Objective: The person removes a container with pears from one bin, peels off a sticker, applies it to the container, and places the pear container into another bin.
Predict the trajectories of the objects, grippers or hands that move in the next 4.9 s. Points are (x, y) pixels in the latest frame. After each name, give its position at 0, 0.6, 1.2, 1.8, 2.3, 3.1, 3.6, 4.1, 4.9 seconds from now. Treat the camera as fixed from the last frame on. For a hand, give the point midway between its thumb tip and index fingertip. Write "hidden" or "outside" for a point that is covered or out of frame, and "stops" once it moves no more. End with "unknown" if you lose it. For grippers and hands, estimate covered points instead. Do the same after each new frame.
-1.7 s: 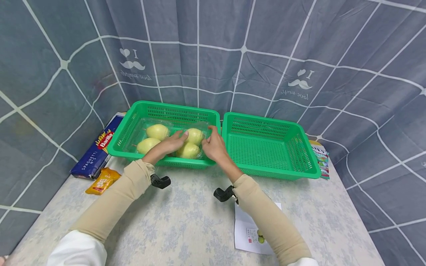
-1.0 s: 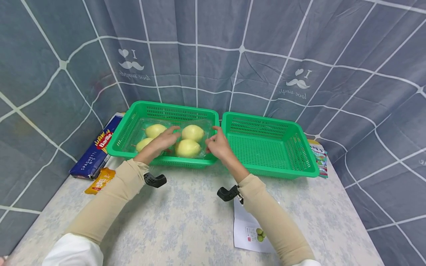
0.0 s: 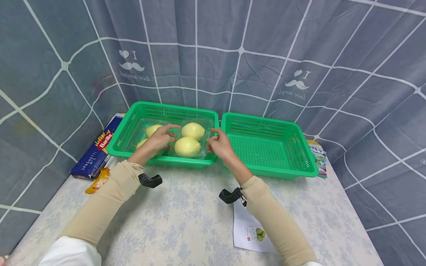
clear plastic container of two pears: (190, 139) (192, 136) (193, 135) (192, 134) (192, 134) (191, 136) (190, 140) (190, 142) (192, 153)
left hand: (175, 132) (174, 129) (174, 129) (172, 128) (172, 127) (171, 130) (170, 134) (170, 136) (169, 143)
right hand: (207, 134) (208, 132) (209, 127) (208, 128) (209, 129) (210, 132) (209, 135) (209, 138) (215, 150)

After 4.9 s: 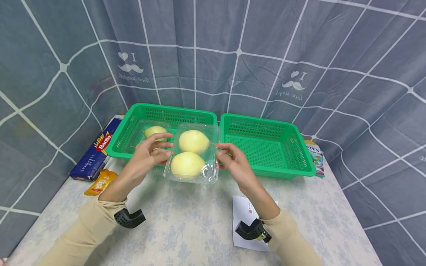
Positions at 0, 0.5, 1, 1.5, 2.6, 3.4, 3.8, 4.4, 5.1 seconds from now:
clear plastic container of two pears: (192, 153) (190, 161) (192, 177) (194, 193) (194, 205) (192, 195) stops
white sticker backing sheet: (249, 216) (249, 216) (249, 216) (249, 216) (249, 216) (249, 216) (249, 216) (249, 216) (258, 215)
left hand: (169, 143) (167, 149) (170, 165) (172, 181) (174, 193) (169, 186) stops
right hand: (214, 150) (212, 158) (217, 174) (218, 184) (215, 197) (238, 191) (251, 197) (261, 196) (263, 208)

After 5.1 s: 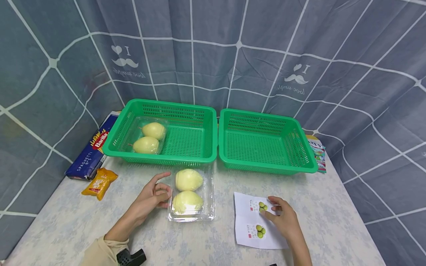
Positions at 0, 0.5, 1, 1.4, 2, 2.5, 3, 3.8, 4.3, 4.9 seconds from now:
small pear label sticker: (258, 207) (259, 207) (258, 207) (258, 207) (256, 210) (256, 211) (257, 209) (255, 213) (255, 216) (258, 220)
white sticker backing sheet: (259, 221) (259, 221) (259, 221) (259, 221) (260, 226) (261, 227) (262, 223) (257, 231) stops
right hand: (264, 206) (263, 205) (260, 204) (262, 204) (259, 208) (259, 210) (260, 210) (251, 214) (251, 218) (254, 222)

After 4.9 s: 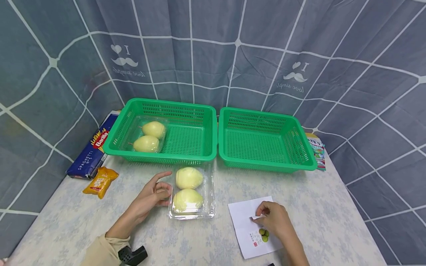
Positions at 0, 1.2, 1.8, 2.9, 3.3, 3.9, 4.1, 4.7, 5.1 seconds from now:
small pear label sticker: (258, 217) (243, 201) (206, 193) (195, 184) stops
white sticker backing sheet: (256, 227) (263, 220) stops
left hand: (169, 182) (166, 179) (190, 185) (186, 182) (184, 177) stops
right hand: (254, 219) (240, 198) (211, 192) (202, 179) (201, 178) (201, 181) (201, 182) stops

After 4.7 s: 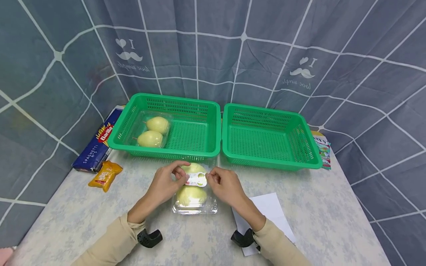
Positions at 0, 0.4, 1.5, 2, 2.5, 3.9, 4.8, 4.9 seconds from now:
small pear label sticker: (196, 179) (196, 180) (198, 181) (198, 182) (198, 181) (197, 181) (199, 187) (199, 188)
left hand: (186, 172) (187, 172) (190, 177) (194, 187) (190, 186) (189, 176) (188, 180) (188, 180)
right hand: (206, 180) (206, 180) (210, 175) (195, 182) (201, 184) (203, 186) (206, 198) (207, 199)

